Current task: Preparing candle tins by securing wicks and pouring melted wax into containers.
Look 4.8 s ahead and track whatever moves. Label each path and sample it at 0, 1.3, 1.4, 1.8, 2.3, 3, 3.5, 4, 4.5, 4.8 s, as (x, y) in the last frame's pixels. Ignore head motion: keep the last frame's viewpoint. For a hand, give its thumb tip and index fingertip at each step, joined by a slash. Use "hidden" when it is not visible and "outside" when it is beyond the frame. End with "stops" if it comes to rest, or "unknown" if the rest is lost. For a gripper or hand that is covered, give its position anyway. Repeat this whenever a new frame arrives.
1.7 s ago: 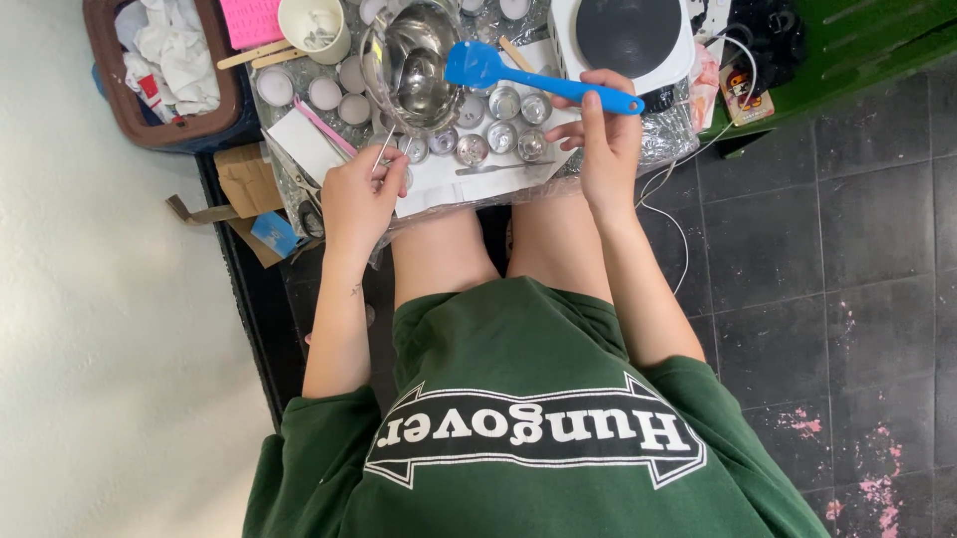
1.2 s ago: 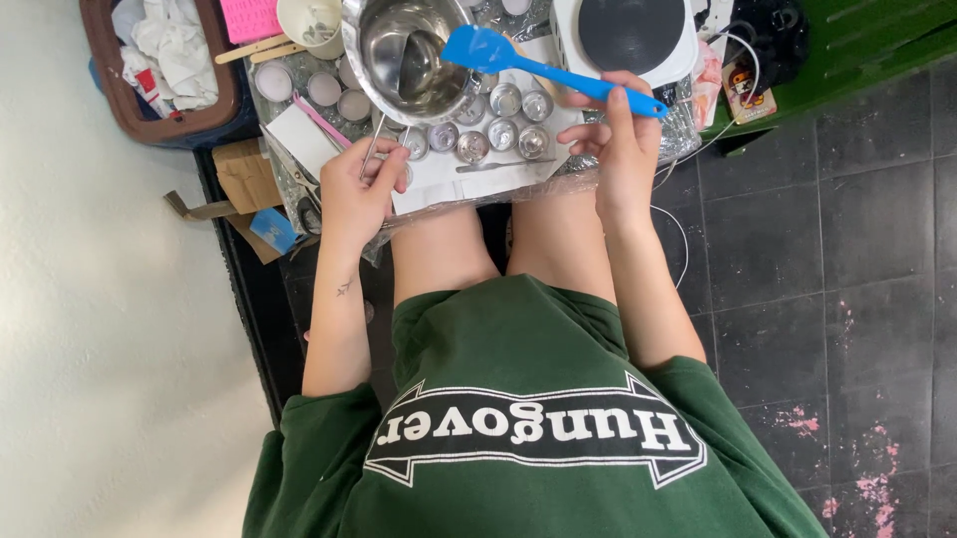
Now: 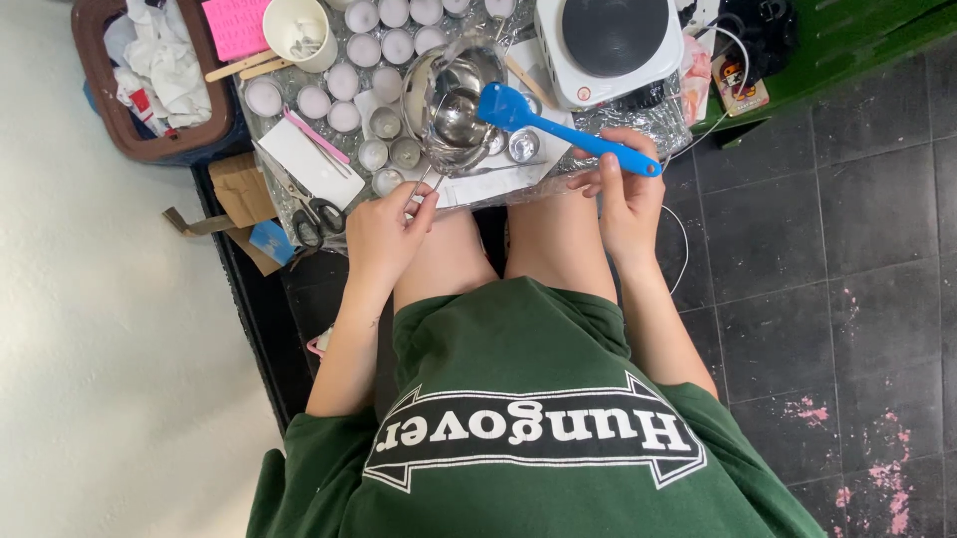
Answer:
steel melting pot with wire handle: (458, 102) (457, 101) (457, 101) (457, 102) (452, 97) (390, 88) (381, 103) (383, 107) (389, 105) (391, 105)
blue silicone spatula: (568, 133) (569, 131) (569, 131) (569, 131) (562, 121) (514, 106) (492, 121) (491, 121) (495, 119) (498, 116)
left hand: (435, 197)/(429, 195) (435, 194)/(428, 188) (435, 195)/(428, 188) (435, 194)/(428, 188) (433, 190)/(427, 190) (388, 190)/(388, 191) (382, 198)/(375, 199) stops
right hand: (606, 154)/(607, 134) (607, 154)/(609, 132) (608, 154)/(609, 132) (608, 155)/(609, 134) (612, 138)/(606, 122) (561, 110)/(555, 95) (527, 134)/(523, 112) (524, 137)/(520, 113) (527, 136)/(523, 113) (528, 129)/(526, 108)

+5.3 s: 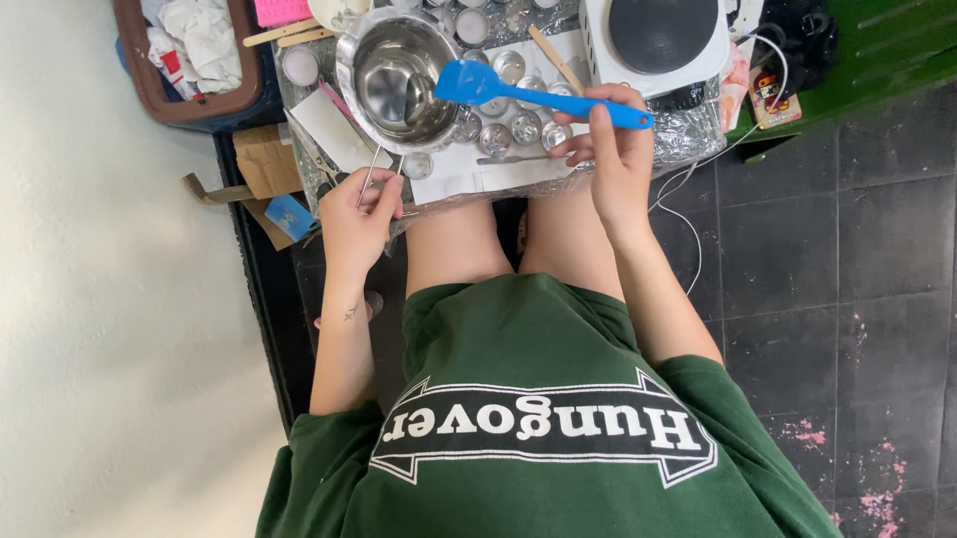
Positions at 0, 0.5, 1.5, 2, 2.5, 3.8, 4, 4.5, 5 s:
steel melting pot with wire handle: (402, 82) (368, 99) (384, 107) (390, 104) (392, 104) (357, 95) (359, 107) (356, 132) (362, 140)
blue silicone spatula: (541, 99) (533, 100) (509, 106) (506, 108) (507, 108) (503, 94) (489, 114) (469, 135) (465, 138)
left hand: (399, 181)/(399, 182) (370, 196)/(366, 196) (380, 200)/(373, 204) (384, 197)/(375, 199) (384, 195)/(377, 197) (366, 193)/(368, 196) (364, 206)/(363, 206) (359, 223)/(352, 222) (360, 232)/(352, 230)
right hand: (599, 107)/(593, 94) (582, 112)/(577, 95) (548, 118)/(545, 98) (539, 125)/(536, 102) (540, 126)/(537, 103) (564, 109)/(558, 94) (538, 128)/(534, 110) (502, 149)/(499, 128) (500, 154)/(495, 132)

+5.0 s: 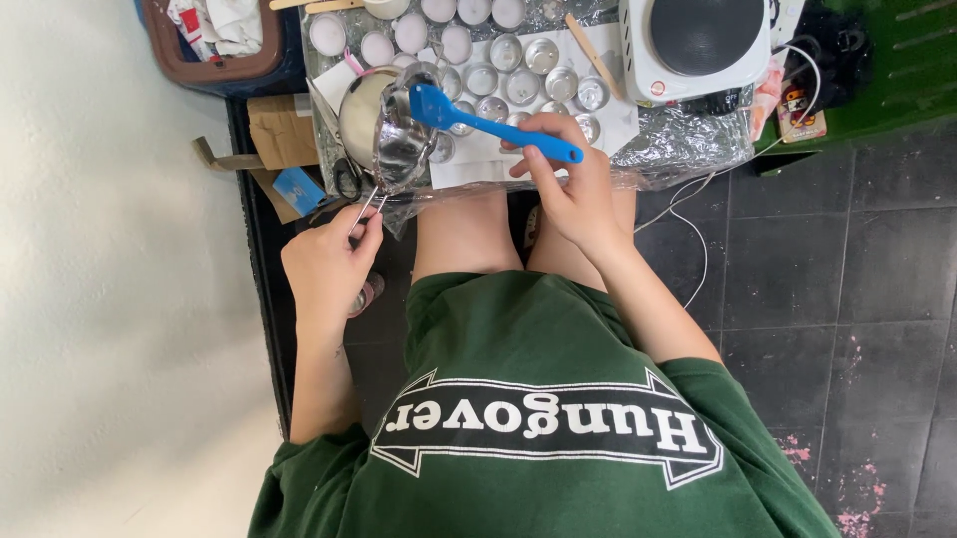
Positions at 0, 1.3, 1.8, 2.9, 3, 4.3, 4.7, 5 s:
steel melting pot with wire handle: (387, 123) (396, 120) (398, 117) (404, 114) (406, 114) (400, 118) (385, 115) (382, 113)
blue silicone spatula: (495, 129) (502, 133) (500, 129) (508, 129) (511, 128) (519, 142) (509, 148) (513, 155)
right hand: (529, 148)/(526, 125) (527, 151)/(526, 130) (527, 150)/(529, 125) (531, 145)/(534, 125) (534, 144)/(537, 124) (542, 154)/(545, 137) (541, 156)/(542, 141) (544, 163)/(546, 149)

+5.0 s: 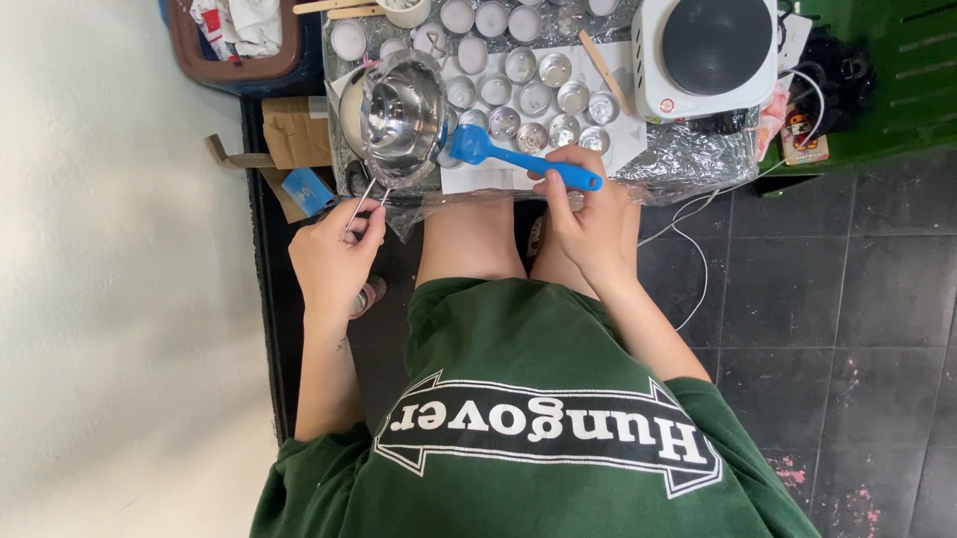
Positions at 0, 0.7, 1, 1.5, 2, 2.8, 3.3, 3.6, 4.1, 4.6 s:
steel melting pot with wire handle: (395, 117) (358, 118) (369, 107) (438, 44) (466, 43) (684, 25) (689, 25) (692, 36) (695, 32) (692, 42)
blue silicone spatula: (523, 160) (587, 138) (683, 120) outside outside outside stops
white paper tissue: hidden hidden hidden hidden hidden hidden (804, 40) (953, 97) (766, 219) (825, 58)
left hand: (383, 210)/(375, 206) (363, 219)/(365, 217) (372, 212)/(379, 209) (427, 166)/(432, 162) (451, 158)/(452, 154) (607, 127)/(603, 126) (608, 126)/(607, 127) (612, 141)/(610, 140) (610, 143)/(605, 138) (606, 148)/(598, 144)
right hand: (551, 170)/(554, 156) (653, 161)/(645, 153) (737, 178)/(731, 162) outside outside outside (829, 41)/(822, 46) outside (804, 213)/(803, 181) (852, 78)/(928, 3)

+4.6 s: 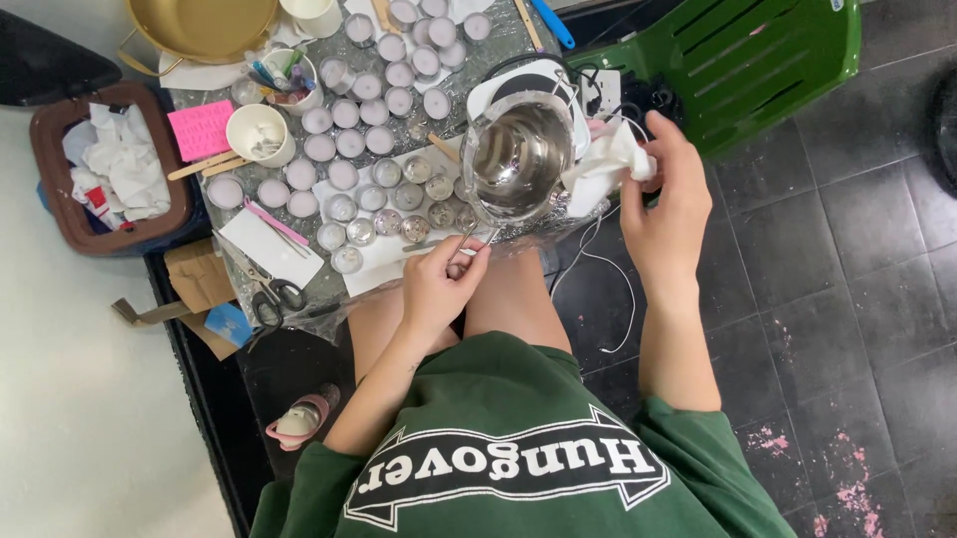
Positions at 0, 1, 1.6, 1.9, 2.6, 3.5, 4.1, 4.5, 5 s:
steel melting pot with wire handle: (520, 160) (516, 160) (516, 158) (512, 154) (495, 157) (503, 163) (502, 168) (499, 163) (506, 169)
white paper tissue: (606, 164) (514, 156) (509, 166) (502, 180) (566, 164) (633, 141) (634, 146) (617, 169) (622, 192)
left hand: (484, 251)/(477, 249) (484, 253)/(476, 250) (483, 250)/(475, 246) (482, 248)/(472, 245) (467, 251)/(461, 249) (465, 261)/(459, 258) (463, 264)/(457, 261) stops
right hand: (630, 172)/(650, 123) (537, 177)/(534, 169) (509, 170)/(521, 171) (512, 177)/(510, 172) (570, 164)/(559, 160) (625, 145)/(600, 144) (651, 154)/(601, 150) (627, 179)/(624, 153) (638, 196)/(665, 175)

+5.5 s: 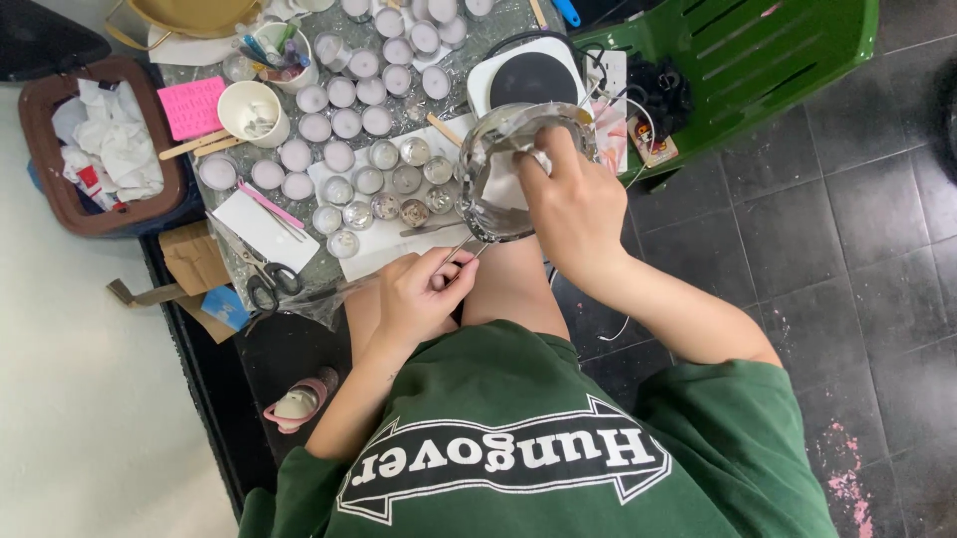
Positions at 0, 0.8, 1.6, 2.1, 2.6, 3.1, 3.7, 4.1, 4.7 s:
steel melting pot with wire handle: (517, 169) (521, 159) (503, 147) (502, 150) (497, 140) (490, 139) (485, 137) (488, 139) (480, 143)
white paper tissue: (508, 176) (503, 174) (485, 147) (486, 156) (483, 158) (476, 169) (602, 137) (492, 164) (476, 126)
left hand: (472, 261)/(463, 257) (469, 256)/(463, 254) (463, 251)/(455, 247) (462, 250)/(454, 247) (461, 244)/(450, 240) (458, 239)/(450, 234) (451, 241)/(444, 241) (454, 244)/(445, 246) (457, 251)/(454, 253)
right hand: (534, 176)/(525, 161) (516, 203)/(521, 181) (491, 160)/(487, 111) (513, 176)/(503, 162) (511, 159)/(494, 138) (476, 172)/(468, 166) (597, 149)/(597, 116) (513, 175)/(506, 158) (501, 127)/(499, 116)

